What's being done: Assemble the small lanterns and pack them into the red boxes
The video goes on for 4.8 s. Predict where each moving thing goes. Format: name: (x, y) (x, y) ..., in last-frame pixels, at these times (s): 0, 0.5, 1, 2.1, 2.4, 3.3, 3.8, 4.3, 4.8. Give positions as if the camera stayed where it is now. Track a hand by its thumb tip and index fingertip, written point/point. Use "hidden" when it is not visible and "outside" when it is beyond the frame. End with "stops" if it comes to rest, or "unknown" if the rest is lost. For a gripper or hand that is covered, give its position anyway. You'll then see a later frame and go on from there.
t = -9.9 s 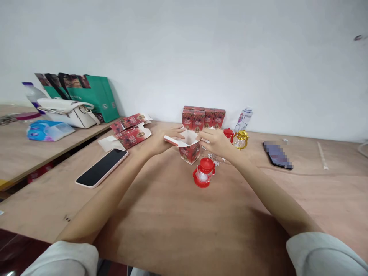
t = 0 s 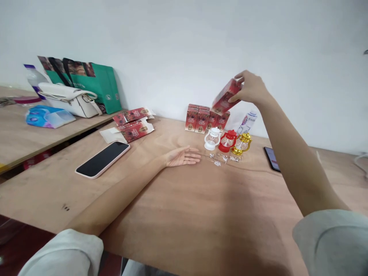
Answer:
red cardboard lantern box: (227, 97) (218, 121) stops
small white lantern: (212, 139) (212, 139) (212, 139) (209, 134) (214, 147) (212, 170) (236, 189) (230, 171) (222, 171)
left hand: (191, 146)/(199, 151) (192, 149)/(199, 152) (192, 150)/(199, 152) (197, 163)/(203, 159) (205, 168)/(206, 151) (210, 182)/(215, 163) (209, 174)/(212, 174) (212, 157)/(211, 157) (211, 158)/(211, 158)
right hand: (227, 98)/(233, 83) (216, 122)/(216, 111) (214, 128)/(214, 111) (214, 136)/(205, 132) (214, 154)/(225, 151) (201, 177)/(202, 170) (221, 193)/(221, 183) (216, 184)/(216, 172) (210, 182)/(212, 170)

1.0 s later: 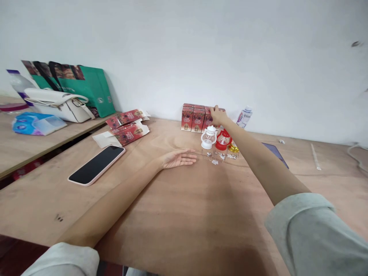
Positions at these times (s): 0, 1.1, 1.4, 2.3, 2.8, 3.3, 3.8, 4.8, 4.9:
small white lantern: (209, 138) (204, 134) (210, 147) (210, 170) (234, 188) (227, 170) (219, 171) stops
left hand: (189, 150)/(196, 152) (195, 163)/(200, 159) (202, 168)/(203, 151) (208, 182)/(212, 162) (206, 174)/(209, 173) (209, 157)/(209, 156) stops
right hand: (210, 127)/(209, 110) (209, 135)/(201, 132) (210, 154)/(221, 150) (198, 178)/(199, 171) (219, 192)/(219, 183) (214, 184)/(214, 172) (208, 182)/(209, 170) stops

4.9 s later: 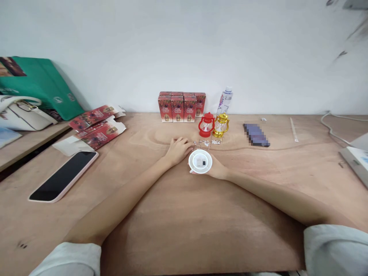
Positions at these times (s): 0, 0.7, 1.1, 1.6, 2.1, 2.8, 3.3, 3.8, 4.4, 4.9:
small white lantern: (200, 162) (200, 162) (200, 162) (200, 161) (201, 160) (201, 159) (202, 163) (202, 159) (202, 151) (194, 136)
left hand: (192, 149)/(193, 147) (196, 133)/(193, 134) (200, 161)/(201, 168) (198, 157)/(196, 165) unknown
right hand: (189, 176)/(191, 163) (190, 174)/(193, 162) (191, 174)/(192, 161) (191, 173)/(190, 160) (191, 173)/(190, 157) (191, 172)/(191, 157) (192, 173)/(195, 160) (192, 172)/(193, 156) (195, 161)/(200, 149) (194, 140)/(201, 130)

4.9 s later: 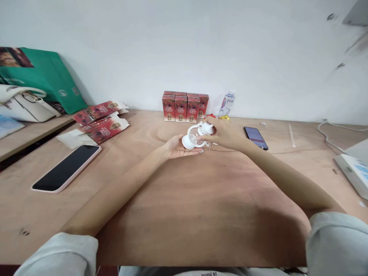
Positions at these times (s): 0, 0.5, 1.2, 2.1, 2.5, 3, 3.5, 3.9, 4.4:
small white lantern: (197, 136) (188, 135) (189, 138) (193, 139) (200, 138) (198, 140) (197, 139) (197, 139) (197, 132)
left hand: (188, 135)/(198, 139) (184, 138)/(194, 139) (179, 135)/(187, 135) (194, 147)/(192, 132) (197, 144)/(193, 138) (198, 149)/(197, 145) (195, 146)/(195, 142) (195, 145)/(195, 142) (194, 136)/(193, 135)
right hand: (197, 139)/(204, 130) (185, 132)/(191, 127) (192, 134)/(198, 130) (200, 135)/(200, 134) (207, 128)/(199, 132) (205, 131)/(201, 132) (205, 130)/(201, 133) (206, 129)/(201, 133) (209, 118)/(207, 119)

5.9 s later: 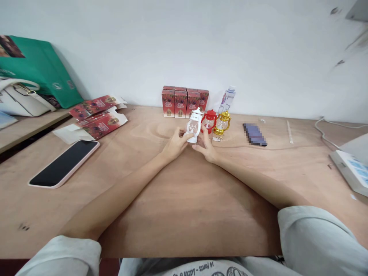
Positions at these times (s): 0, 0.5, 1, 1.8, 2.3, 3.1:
small white lantern: (194, 126) (227, 110) (198, 113) (190, 128) (193, 131) (181, 114)
left hand: (188, 141)/(194, 136) (185, 143)/(188, 139) (175, 129)/(184, 129) (183, 124)/(186, 116) (199, 143)/(199, 122) (191, 125)/(182, 106)
right hand: (190, 145)/(195, 123) (211, 114)/(221, 101) (185, 119)/(191, 109) (190, 114)/(188, 126) (199, 111)/(200, 122) (205, 119)/(202, 121)

